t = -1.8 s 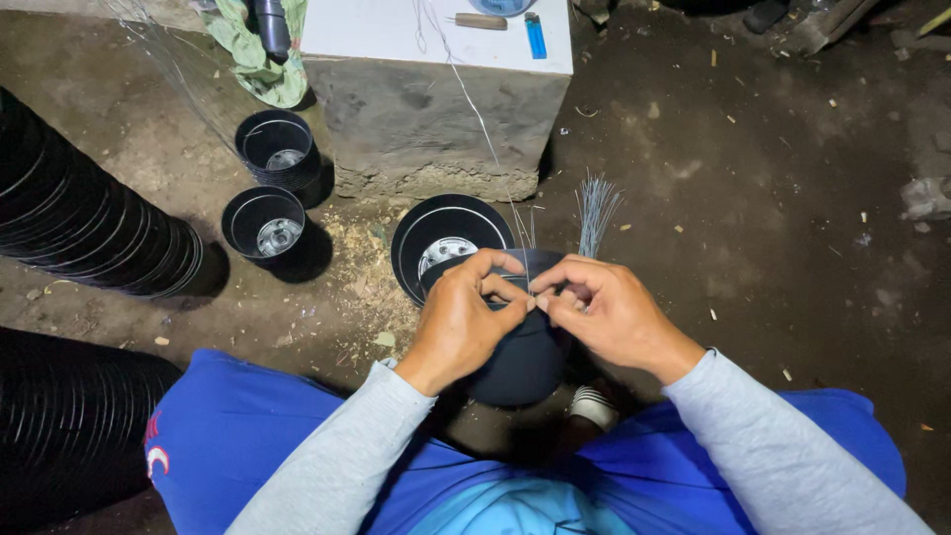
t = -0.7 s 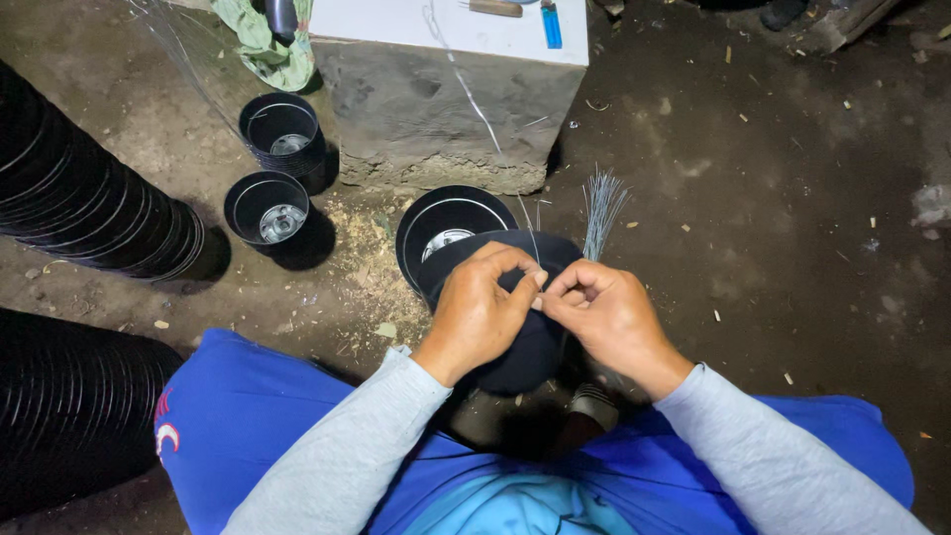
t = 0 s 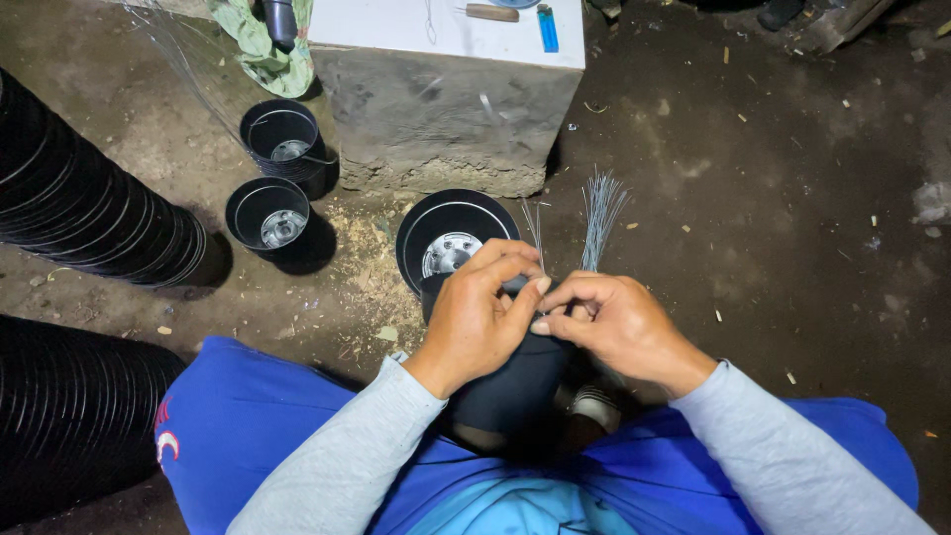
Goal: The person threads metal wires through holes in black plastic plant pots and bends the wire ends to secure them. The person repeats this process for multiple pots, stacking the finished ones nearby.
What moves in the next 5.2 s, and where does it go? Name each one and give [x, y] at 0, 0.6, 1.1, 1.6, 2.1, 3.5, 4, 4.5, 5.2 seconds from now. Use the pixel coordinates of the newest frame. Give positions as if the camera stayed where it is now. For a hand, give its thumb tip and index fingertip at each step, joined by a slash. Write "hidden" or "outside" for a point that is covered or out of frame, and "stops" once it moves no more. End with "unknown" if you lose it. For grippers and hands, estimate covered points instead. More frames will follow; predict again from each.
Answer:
black plastic plant pot: [498, 357] [493, 351] [527, 363] [517, 373] [490, 371] [554, 332] [549, 335] [548, 334] [524, 298]
looped metal wire hanger: [505, 146] [546, 140] [592, 79] [547, 63] [502, 83] [489, 172] [491, 173] [503, 175] [491, 165]
left hand: [541, 283]/[538, 279] [540, 289]/[537, 277] [537, 289]/[539, 285] [485, 261]/[491, 265] [376, 204]/[397, 214] [522, 300]/[531, 290] [524, 298]/[535, 289] [525, 299]/[535, 288] [530, 303]/[531, 287]
right hand: [542, 327]/[543, 317] [541, 326]/[546, 308] [668, 167]/[690, 124] [677, 161]/[687, 162] [634, 241]/[628, 245] [576, 280]/[572, 283] [568, 288]/[562, 290] [569, 286]/[564, 291] [553, 298]/[554, 292]

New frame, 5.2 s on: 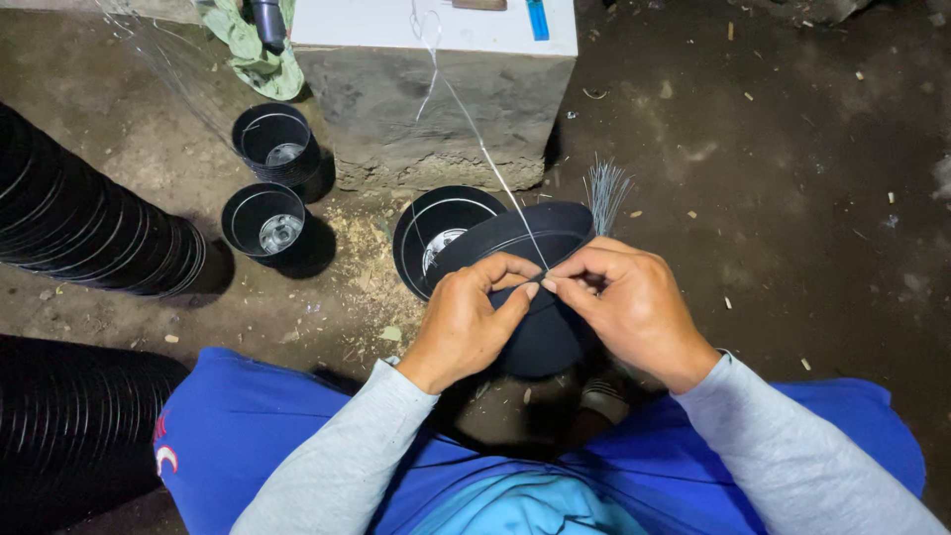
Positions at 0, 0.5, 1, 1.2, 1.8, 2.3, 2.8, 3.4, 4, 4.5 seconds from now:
black plastic plant pot: [523, 285] [533, 326] [519, 278] [515, 282] [519, 256] [525, 305] [528, 300] [517, 312] [518, 328] [527, 318]
looped metal wire hanger: [483, 149] [493, 154] [525, 155] [524, 153] [498, 148] [506, 147] [502, 153] [488, 158] [485, 156] [517, 140]
left hand: [529, 290]/[530, 273] [540, 288]/[542, 275] [544, 304]/[547, 292] [540, 303]/[542, 294] [531, 307]/[532, 302] [537, 295]/[529, 276] [549, 306]/[557, 285] [535, 279]/[531, 276] [540, 286]/[540, 282] [553, 298]/[550, 293]
right hand: [553, 284]/[553, 278] [554, 300]/[564, 274] [553, 307]/[560, 301] [549, 311]/[557, 305] [545, 309]/[551, 298] [559, 301]/[554, 278] [559, 295]/[561, 295] [548, 307]/[549, 301] [538, 299]/[545, 286] [559, 323]/[557, 315]

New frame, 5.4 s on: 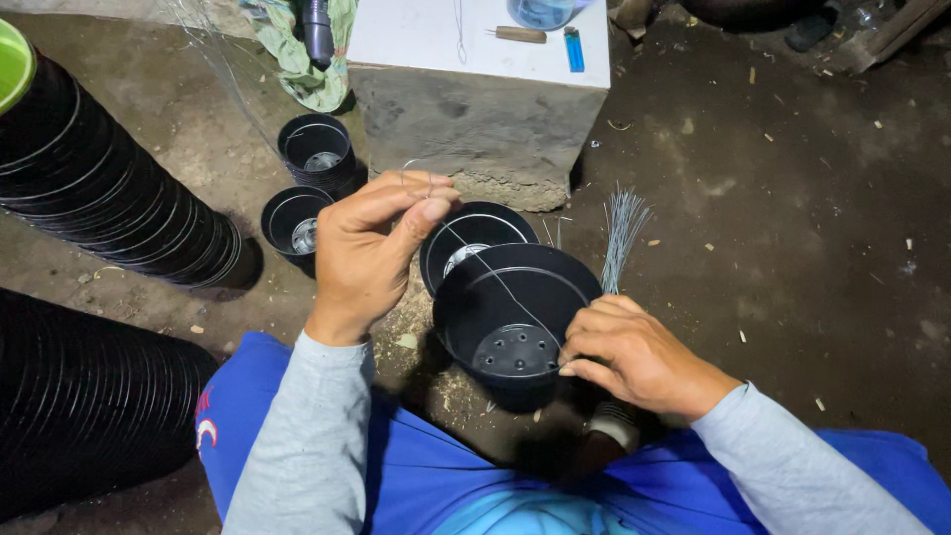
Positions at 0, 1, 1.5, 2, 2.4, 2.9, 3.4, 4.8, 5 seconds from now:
black plastic plant pot: [517, 322] [476, 330] [497, 304] outside hidden outside hidden hidden hidden
looped metal wire hanger: [473, 256] [414, 271] [471, 163] outside hidden hidden hidden hidden hidden
looped metal wire hanger: hidden hidden hidden hidden hidden hidden hidden [623, 224] [607, 271]
left hand: [440, 205]/[448, 196] [412, 218]/[428, 204] [131, 120]/[189, 46] [77, 137]/[171, 95] [60, 151]/[152, 111] [188, 177]/[205, 176] [172, 179]/[242, 168] [536, 258]/[532, 236] [578, 286]/[578, 259]
right hand: [566, 376]/[567, 364] [567, 386]/[555, 360] [581, 342]/[570, 325] outside unknown

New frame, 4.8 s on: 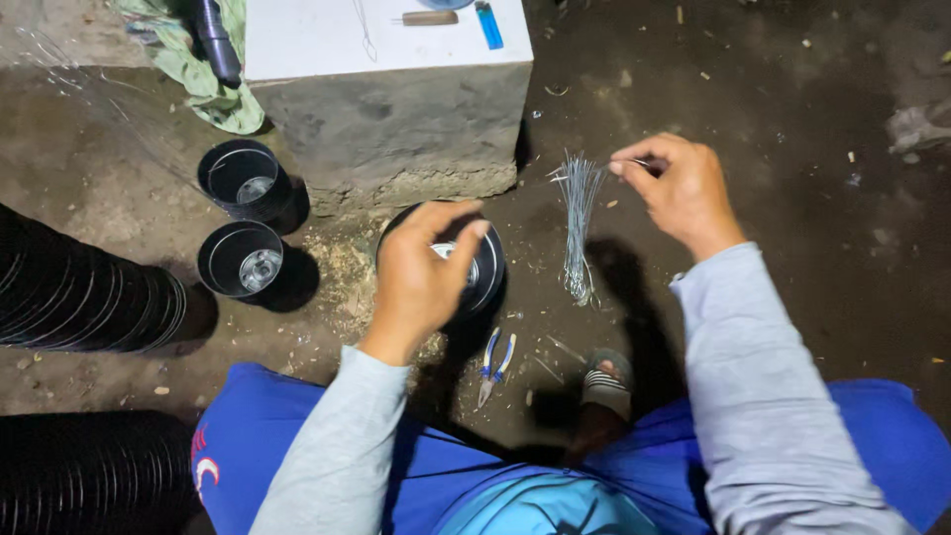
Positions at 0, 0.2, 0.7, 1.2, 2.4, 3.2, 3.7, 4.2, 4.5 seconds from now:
looped metal wire hanger: [572, 174] [561, 226] [552, 308] [538, 298] [533, 289] [549, 295] [558, 295] [539, 298] [535, 301]
left hand: [481, 225]/[473, 203] [532, 247]/[527, 218] [540, 261]/[547, 254] [516, 243]/[522, 235] [524, 242]/[529, 224] [551, 259]/[559, 253] [549, 259]/[552, 243] [546, 255]/[552, 246] [537, 255]/[550, 249]
right hand: [615, 168]/[618, 160] [597, 194]/[589, 191] [567, 232]/[546, 220] [536, 279]/[538, 290] [554, 258]/[545, 257] [577, 212]/[563, 225] [585, 214]/[568, 234] [555, 217]/[550, 223] [551, 217]/[545, 230]

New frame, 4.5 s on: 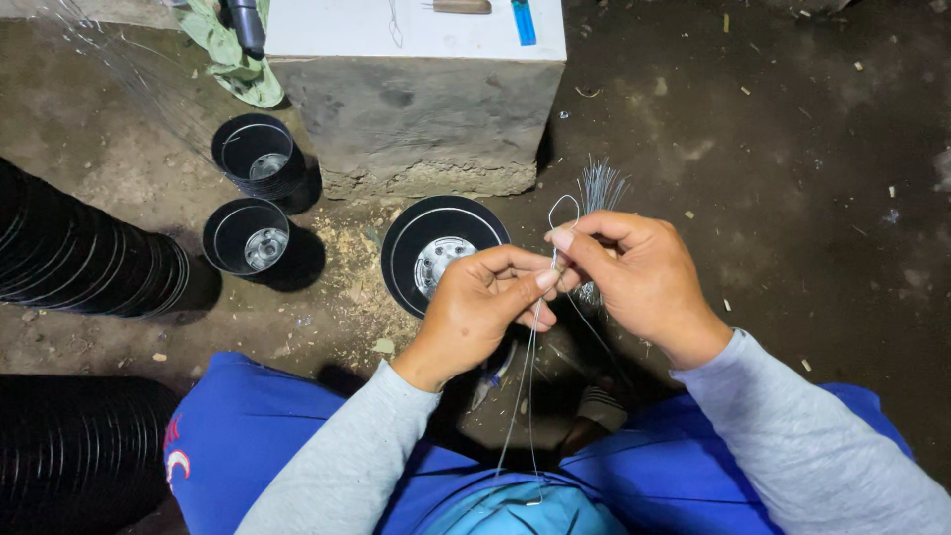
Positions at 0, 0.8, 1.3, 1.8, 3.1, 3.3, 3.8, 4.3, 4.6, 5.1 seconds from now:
looped metal wire hanger: [536, 324] [545, 322] [560, 305] [575, 282] [523, 278] [521, 276] [518, 257] [487, 241] [455, 237] [457, 235]
left hand: [544, 276]/[558, 271] [547, 289]/[558, 288] [555, 310]/[568, 300] [529, 298]/[540, 286] [509, 247]/[518, 238] [505, 247]/[515, 243] [510, 229]/[507, 220] [459, 198]/[457, 187] [417, 174]/[412, 162] [427, 178]/[427, 167]
right hand: [562, 238]/[555, 250] [572, 234]/[565, 246] [603, 204]/[590, 215] [606, 215]/[596, 234] [533, 265]/[534, 259] [532, 266]/[532, 268] [536, 249]/[538, 239] [519, 262]/[505, 240] [493, 298]/[481, 277] [507, 271]/[512, 234]

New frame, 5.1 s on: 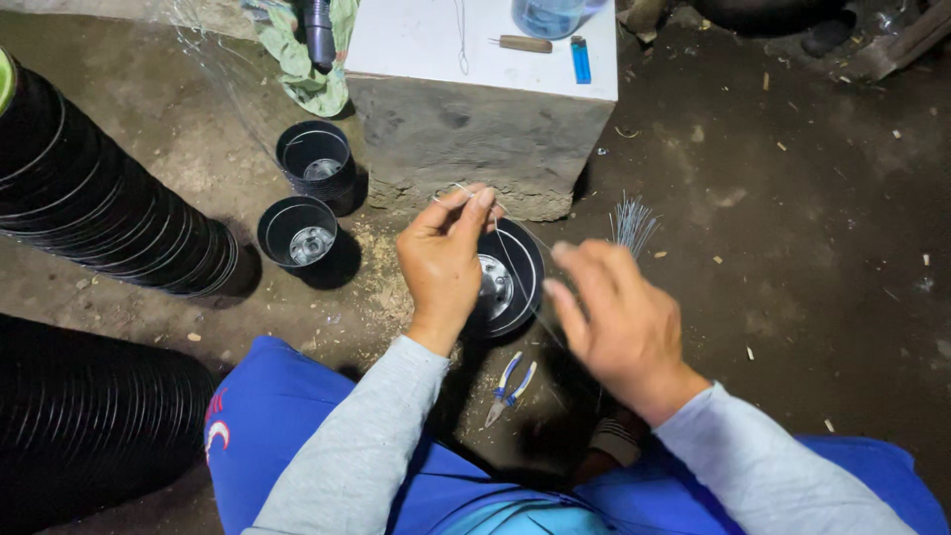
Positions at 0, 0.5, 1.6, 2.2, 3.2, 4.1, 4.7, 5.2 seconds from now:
looped metal wire hanger: [505, 253] [523, 232] [550, 279] [564, 251] [571, 252] [577, 263] [568, 271] [568, 266]
left hand: [485, 199]/[485, 188] [512, 229]/[512, 197] [538, 252]/[552, 231] [562, 265]/[556, 224] [561, 273]/[561, 258] [572, 291]/[574, 283] [567, 290]/[566, 285] [561, 284]/[564, 271]
right hand: [553, 290]/[562, 257] [592, 258]/[586, 250] [558, 296]/[554, 298] [580, 261]/[580, 251] [587, 266]/[591, 256] [587, 275]/[598, 270] [584, 286]/[585, 277] [583, 270]/[589, 267]

